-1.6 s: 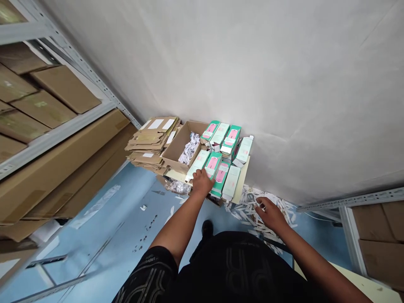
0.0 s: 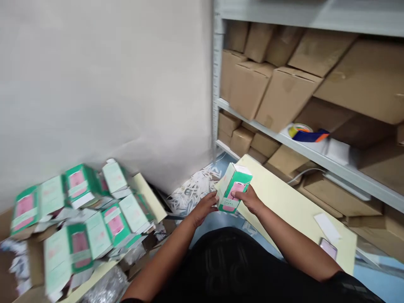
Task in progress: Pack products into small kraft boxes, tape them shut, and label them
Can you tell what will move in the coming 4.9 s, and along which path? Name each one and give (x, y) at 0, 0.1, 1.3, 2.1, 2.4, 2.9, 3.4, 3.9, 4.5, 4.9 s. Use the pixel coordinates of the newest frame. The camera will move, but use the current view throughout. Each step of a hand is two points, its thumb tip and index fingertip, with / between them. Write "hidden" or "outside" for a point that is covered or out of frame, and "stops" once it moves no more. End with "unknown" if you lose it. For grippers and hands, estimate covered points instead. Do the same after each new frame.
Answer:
green and white product box: (235, 189) (258, 184) (276, 190) (275, 188) (273, 183) (273, 183) (273, 184) (272, 185) (267, 189) (277, 179)
white bottle with silver lid: hidden hidden hidden hidden hidden hidden (269, 188) (270, 189) (280, 175) (285, 178)
left hand: (218, 198)/(221, 196) (234, 192)/(232, 191) (265, 186)/(272, 192) (268, 187)/(276, 187) (268, 179)/(269, 178) (263, 181)/(269, 179) (264, 187)/(268, 183) (269, 194)/(267, 184) (279, 173)/(280, 166) unknown
right hand: (232, 194)/(232, 184) (251, 192)/(254, 181) (266, 200)/(275, 191) (262, 195)/(270, 185) (262, 195)/(269, 185) (265, 189)/(270, 187) (273, 197)/(276, 189) (263, 197)/(270, 187) (262, 194)/(271, 185) (295, 186)/(287, 178)

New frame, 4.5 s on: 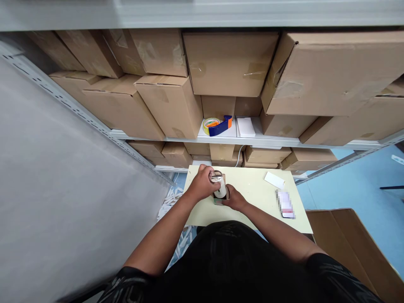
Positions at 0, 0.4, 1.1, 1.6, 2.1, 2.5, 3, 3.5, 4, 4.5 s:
white bottle with silver lid: (218, 184) (225, 182) (222, 178) (220, 179) (222, 179) (223, 178) (229, 184) (228, 178) (224, 188) (222, 195)
right hand: (222, 203)/(224, 187) (235, 186)/(228, 179) (225, 190)/(224, 184) (222, 193)/(226, 183) (224, 190)/(226, 184) (222, 193)/(227, 183) (226, 182)/(226, 166) (225, 177)/(235, 165) (221, 194)/(225, 181) (223, 203)/(220, 189)

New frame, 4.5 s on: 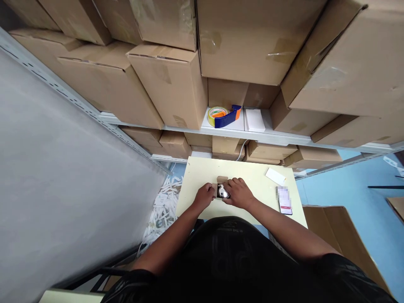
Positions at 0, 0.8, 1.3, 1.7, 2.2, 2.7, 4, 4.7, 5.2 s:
green and white product box: (222, 190) (223, 188) (224, 191) (224, 191) (225, 191) (223, 191) (204, 166) stops
blue and orange tape dispenser: (225, 116) (225, 116) (225, 116) (225, 116) (225, 116) (225, 116) (221, 117) (225, 124) (246, 188)
left hand: (215, 188)/(214, 191) (220, 188)/(217, 174) (218, 200)/(221, 192) (220, 197)/(222, 192) (218, 201)/(223, 195) (219, 202)/(217, 191) (191, 195)/(190, 193) (187, 200)/(189, 197) (192, 207)/(194, 204)
right hand: (224, 200)/(222, 185) (229, 199)/(226, 191) (230, 200)/(229, 193) (231, 197)/(230, 194) (229, 200)/(231, 195) (226, 199)/(226, 192) (223, 113)/(234, 115) (226, 129)/(232, 126) (250, 192)/(252, 187)

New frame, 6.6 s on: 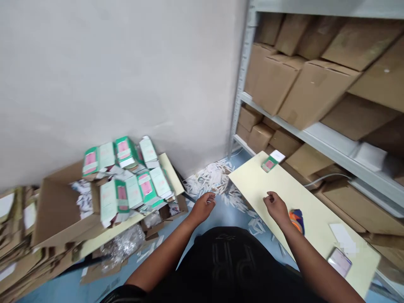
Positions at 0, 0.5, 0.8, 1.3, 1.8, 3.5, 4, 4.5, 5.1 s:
small kraft box with white labels: (8, 212) (8, 212) (8, 212) (8, 212) outside (229, 174) (258, 174) (271, 183) (274, 188)
left hand: (215, 201)/(216, 197) (139, 213)/(142, 207) (107, 221)/(109, 216) outside outside (203, 169)/(206, 160) (239, 155)/(246, 154) (263, 167)/(264, 163) (263, 176)/(272, 168)
right hand: (265, 198)/(266, 195) (188, 193)/(191, 188) (149, 184)/(153, 181) (74, 219)/(79, 217) (46, 247)/(61, 240) (268, 179)/(259, 172) (283, 185)/(277, 181) (293, 192)/(290, 190) (291, 197)/(299, 195)

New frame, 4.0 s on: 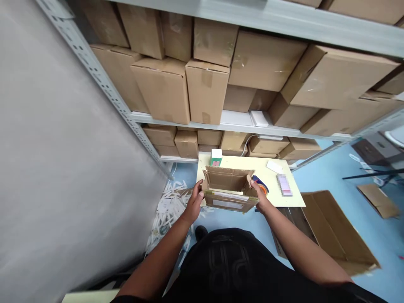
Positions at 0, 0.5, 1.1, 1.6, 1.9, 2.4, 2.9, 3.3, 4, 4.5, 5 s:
blue and orange tape dispenser: (261, 184) (261, 184) (261, 184) (261, 184) (261, 184) (261, 184) (258, 185) (258, 184) (248, 176) (244, 177) (244, 177)
small kraft box with white labels: (229, 189) (239, 181) (242, 180) (244, 183) (243, 183) (242, 183) (242, 183) (242, 183) (242, 183) stops
left hand: (202, 191)/(204, 181) (224, 177)/(220, 170) (229, 181)/(228, 169) (232, 189)/(229, 174) (232, 195)/(229, 175) (233, 180)/(231, 178) (235, 184)/(237, 180) (239, 183)/(239, 182) (236, 169)/(238, 176) (235, 170)/(235, 175) (235, 170)/(234, 175)
right hand: (252, 180)/(243, 178) (254, 174)/(250, 173) (253, 176)/(254, 169) (259, 185)/(253, 175) (256, 184)/(253, 174) (254, 187)/(253, 177) (262, 189)/(265, 184) (264, 185)/(263, 185) (255, 180)/(254, 170) (252, 181)/(250, 170) (252, 182)/(250, 170)

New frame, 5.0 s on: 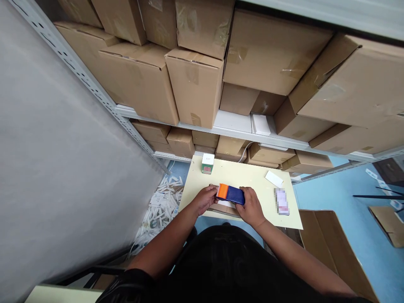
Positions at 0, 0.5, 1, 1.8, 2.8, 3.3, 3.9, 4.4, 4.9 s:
blue and orange tape dispenser: (231, 194) (235, 195) (237, 199) (231, 205) (230, 196) (240, 187) (264, 186) (293, 202) (280, 197)
small kraft box with white labels: (224, 205) (225, 206) (225, 207) (225, 202) (224, 201) (224, 201) (229, 200) (231, 198) (232, 196)
left hand: (220, 187)/(220, 190) (222, 189)/(222, 191) (223, 191)/(223, 195) (217, 192)/(215, 196) (205, 194)/(203, 191) (221, 213)/(220, 188) (224, 211)/(224, 186) stops
right hand: (239, 202)/(238, 188) (239, 203)/(239, 189) (239, 205)/(238, 191) (234, 211)/(236, 195) (237, 210)/(237, 195) (236, 208)/(235, 192) (246, 210)/(244, 193) (286, 220)/(281, 201) (264, 209)/(260, 198)

